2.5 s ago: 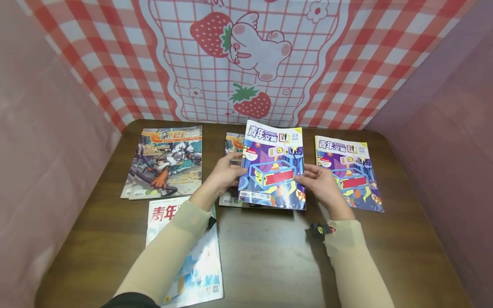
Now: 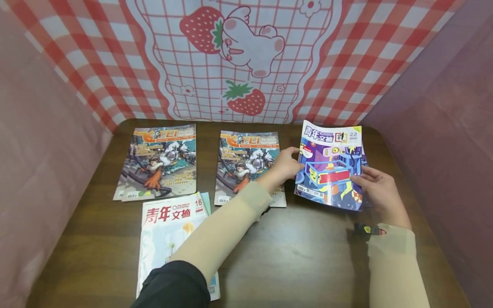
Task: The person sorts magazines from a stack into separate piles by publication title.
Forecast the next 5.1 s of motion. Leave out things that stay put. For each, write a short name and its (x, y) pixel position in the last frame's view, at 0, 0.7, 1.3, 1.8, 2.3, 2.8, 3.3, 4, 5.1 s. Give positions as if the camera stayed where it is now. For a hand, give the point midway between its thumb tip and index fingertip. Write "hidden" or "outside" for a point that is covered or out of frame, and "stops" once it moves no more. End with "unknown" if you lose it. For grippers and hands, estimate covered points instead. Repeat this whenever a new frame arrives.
purple illustrated magazine: (331, 165) (341, 167) (344, 169) (342, 170) stops
left hand: (307, 158) (315, 163) (317, 165) (316, 169) (315, 175) (310, 168) (294, 155) (256, 143) (212, 156)
right hand: (359, 171) (367, 172) (372, 173) (370, 175) (372, 177) (374, 173) (364, 164) (333, 160) (307, 159)

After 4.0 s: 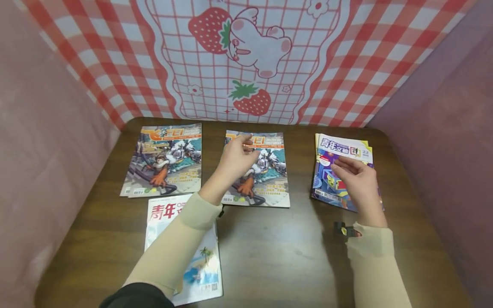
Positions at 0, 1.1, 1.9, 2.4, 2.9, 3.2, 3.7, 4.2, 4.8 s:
left hand: (261, 143) (218, 155) (219, 159) (221, 159) (223, 155) (224, 157) (226, 159) (232, 163) (232, 163)
right hand: (338, 161) (311, 160) (307, 163) (302, 162) (297, 160) (296, 161) (292, 168) (289, 172) (288, 173)

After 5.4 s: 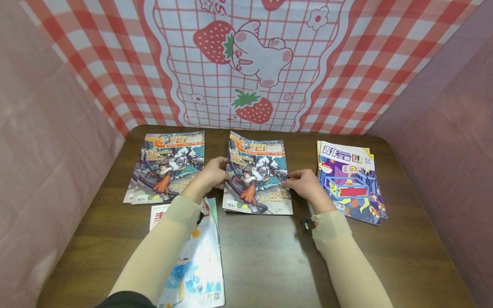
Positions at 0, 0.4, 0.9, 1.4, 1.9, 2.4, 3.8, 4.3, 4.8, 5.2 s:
comic magazine with orange title: (257, 173) (258, 171) (258, 167) (250, 164) (244, 165) (233, 164) (188, 162) (178, 161) (174, 162) (175, 163)
left hand: (236, 169) (236, 165) (234, 163) (223, 160) (217, 161) (206, 162) (164, 160) (155, 158) (152, 161) (150, 163)
right hand: (290, 179) (291, 177) (290, 174) (285, 172) (280, 171) (268, 166) (223, 159) (212, 157) (206, 159) (207, 161)

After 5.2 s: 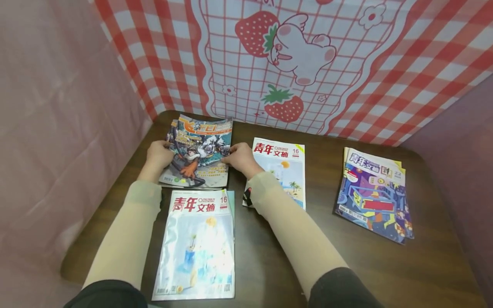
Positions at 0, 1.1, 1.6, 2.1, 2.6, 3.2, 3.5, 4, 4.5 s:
left hand: (175, 150) (175, 154) (191, 140) (218, 145) (233, 151) (244, 159) (246, 158) (250, 154) (254, 152)
right hand: (230, 154) (235, 157) (245, 152) (268, 149) (297, 163) (313, 174) (314, 177) (316, 184) (313, 188)

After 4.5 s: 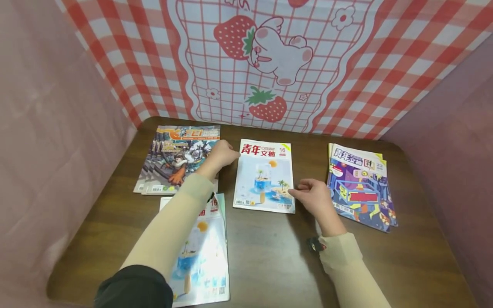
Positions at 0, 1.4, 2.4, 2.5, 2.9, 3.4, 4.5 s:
white magazine with red title: (264, 175) (264, 173) (266, 168) (267, 166) (264, 165) (249, 179) (216, 227)
left hand: (241, 153) (248, 152) (248, 146) (248, 146) (243, 143) (226, 153) (192, 199)
right hand: (300, 185) (291, 191) (293, 189) (293, 188) (293, 187) (280, 202) (253, 252)

